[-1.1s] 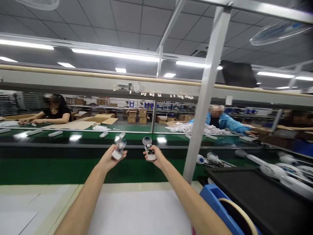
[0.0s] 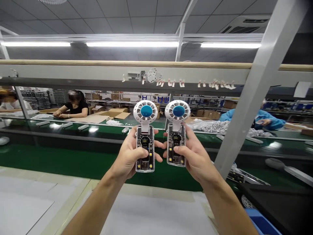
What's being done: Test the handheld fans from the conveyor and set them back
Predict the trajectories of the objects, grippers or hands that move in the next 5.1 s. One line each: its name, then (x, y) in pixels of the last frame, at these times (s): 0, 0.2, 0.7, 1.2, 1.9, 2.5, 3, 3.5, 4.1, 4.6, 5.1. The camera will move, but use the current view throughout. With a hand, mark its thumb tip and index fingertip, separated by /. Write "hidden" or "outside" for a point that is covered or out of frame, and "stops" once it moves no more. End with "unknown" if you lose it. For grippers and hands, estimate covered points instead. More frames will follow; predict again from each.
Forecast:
white handheld fan with blue center: (145, 138) (144, 138) (142, 138) (143, 139) (141, 139) (125, 151) (131, 151) (124, 156) (67, 153) stops
white handheld fan with blue center: (177, 134) (176, 135) (173, 137) (174, 137) (170, 137) (213, 154) (155, 158) (149, 164) (84, 156) stops
white handheld fan with blue center: hidden hidden hidden hidden hidden (177, 169) (177, 169) (177, 169) (159, 165) (159, 179) (180, 132)
white handheld fan with blue center: hidden hidden hidden hidden hidden hidden (188, 170) (188, 170) (179, 168) (189, 143) (195, 133)
left hand: (152, 152)/(151, 131) (151, 152)/(151, 131) (151, 150)/(150, 130) (152, 153)/(152, 131) (151, 152)/(151, 130) (132, 132)/(126, 138) (136, 145)/(133, 144) (123, 156)/(118, 154) (163, 166)/(166, 158) (145, 176)/(141, 177) (156, 139)/(150, 131)
right hand: (172, 144)/(174, 121) (172, 145)/(175, 121) (171, 147)/(173, 122) (172, 147)/(173, 123) (169, 147)/(170, 123) (173, 144)/(173, 139) (146, 154)/(149, 153) (148, 164)/(148, 165) (170, 168)/(174, 168) (178, 142)/(175, 137) (182, 143)/(184, 120)

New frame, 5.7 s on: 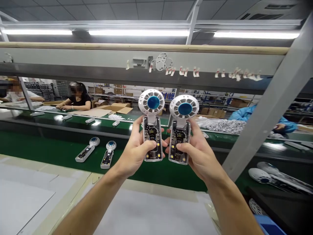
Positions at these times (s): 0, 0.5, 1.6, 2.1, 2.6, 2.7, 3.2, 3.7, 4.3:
white handheld fan with blue center: (152, 127) (152, 128) (148, 129) (114, 134) (148, 150) (150, 150) (132, 155) (117, 159) (117, 159)
white handheld fan with blue center: (181, 131) (179, 131) (181, 132) (192, 137) (201, 140) (178, 143) (169, 162) (169, 165) (169, 165)
white handheld fan with blue center: (261, 182) (261, 182) (261, 182) (261, 182) (261, 182) (261, 182) (261, 182) (142, 155) (129, 153)
white handheld fan with blue center: hidden hidden hidden hidden hidden (206, 169) (206, 169) (194, 168) (179, 164)
left hand: (160, 140)/(148, 118) (160, 142)/(149, 117) (158, 137)/(147, 118) (131, 126)/(125, 128) (148, 140)/(144, 141) (145, 140)/(143, 140) (136, 148)/(132, 148) (138, 152)/(138, 147) (134, 148)/(130, 142)
right hand: (175, 141)/(182, 114) (174, 145)/(175, 117) (175, 143)/(180, 116) unknown

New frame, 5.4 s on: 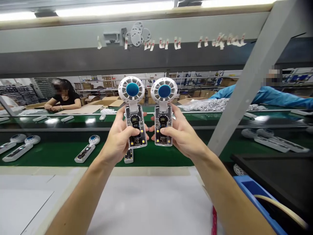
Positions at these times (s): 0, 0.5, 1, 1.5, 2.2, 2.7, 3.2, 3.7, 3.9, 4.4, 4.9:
white handheld fan with blue center: (134, 114) (136, 113) (132, 113) (129, 114) (126, 114) (103, 126) (121, 138) (137, 148) (137, 145) (124, 146) (124, 146)
white handheld fan with blue center: (163, 113) (161, 114) (160, 112) (157, 112) (156, 113) (160, 129) (162, 139) (164, 145) (161, 147) (147, 147) (147, 147)
white handheld fan with blue center: (207, 142) (207, 142) (207, 142) (207, 142) (207, 142) (207, 142) (207, 142) (207, 142) (207, 142) (112, 146) hidden
white handheld fan with blue center: (265, 141) (265, 141) (265, 141) (265, 141) (265, 141) (265, 141) (265, 141) (265, 141) (265, 141) (265, 141) (185, 141)
left hand: (142, 129)/(134, 107) (144, 131)/(135, 105) (144, 131)/(134, 105) (145, 130)/(136, 109) (144, 129)/(136, 109) (127, 115)/(120, 117) unknown

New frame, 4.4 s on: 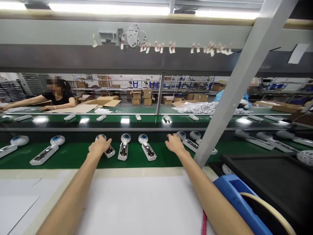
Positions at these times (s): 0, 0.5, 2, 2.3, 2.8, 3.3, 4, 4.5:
white handheld fan with blue center: (106, 146) hidden (111, 107) (113, 108) (111, 108) (110, 108) (107, 111) (70, 131)
white handheld fan with blue center: (188, 142) (179, 142) hidden hidden hidden hidden (145, 105) (206, 151)
right hand: (166, 141)/(168, 137) (174, 146)/(181, 141) (155, 125)/(163, 103) (154, 127)/(160, 103) (153, 130)/(158, 104) (155, 126)/(159, 104) (158, 125)/(164, 101) (185, 126)/(179, 125)

